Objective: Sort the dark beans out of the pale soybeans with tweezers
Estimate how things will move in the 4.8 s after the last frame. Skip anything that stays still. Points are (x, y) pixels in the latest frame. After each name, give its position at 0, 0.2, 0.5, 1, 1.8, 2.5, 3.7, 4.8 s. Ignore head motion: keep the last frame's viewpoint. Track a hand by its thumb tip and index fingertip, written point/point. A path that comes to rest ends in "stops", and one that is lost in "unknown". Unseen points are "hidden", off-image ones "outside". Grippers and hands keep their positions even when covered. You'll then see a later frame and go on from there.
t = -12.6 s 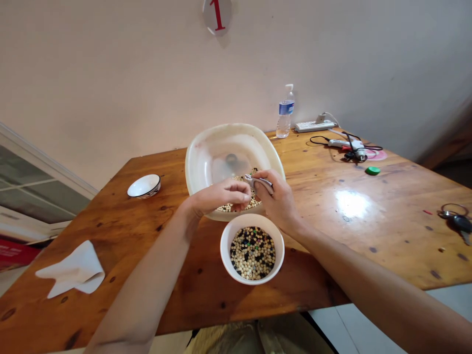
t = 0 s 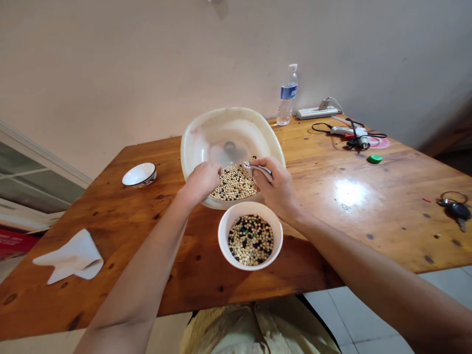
left hand: (214, 176)/(221, 178) (215, 178)/(222, 180) (215, 177)/(222, 179) (216, 174)/(222, 173) (228, 176)/(241, 172) (218, 183)/(227, 185) (250, 170)/(248, 169) (230, 189)/(236, 194)

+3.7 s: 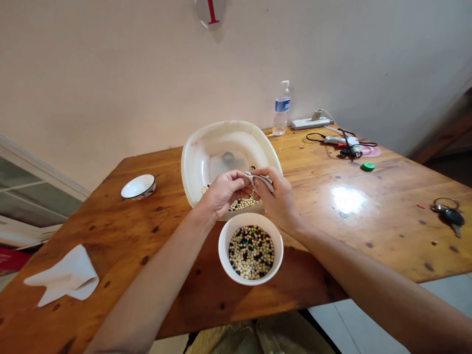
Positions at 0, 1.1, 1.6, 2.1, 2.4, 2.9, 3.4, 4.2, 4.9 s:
left hand: (249, 182)/(247, 181) (230, 200)/(235, 204) (245, 179)/(245, 182) (247, 204)/(243, 208) (234, 201)/(239, 205) (242, 185)/(241, 186) (250, 191)/(251, 192) (242, 201)/(245, 203) (254, 183)/(251, 181)

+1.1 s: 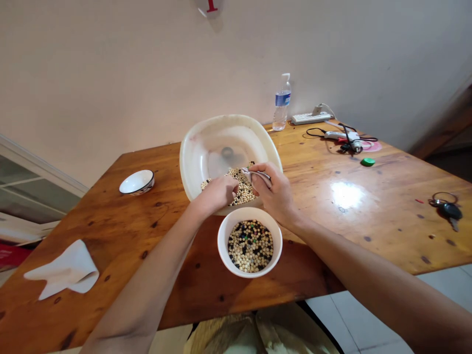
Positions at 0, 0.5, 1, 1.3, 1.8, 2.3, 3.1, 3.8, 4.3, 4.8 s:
left hand: (229, 195)/(234, 199) (244, 173)/(244, 176) (247, 198)/(242, 202) (234, 196)/(238, 199) (241, 180)/(241, 180) (249, 186)/(251, 186) (242, 195)/(244, 198) (253, 177)/(251, 175) (247, 198)/(247, 200) (245, 199)/(249, 204)

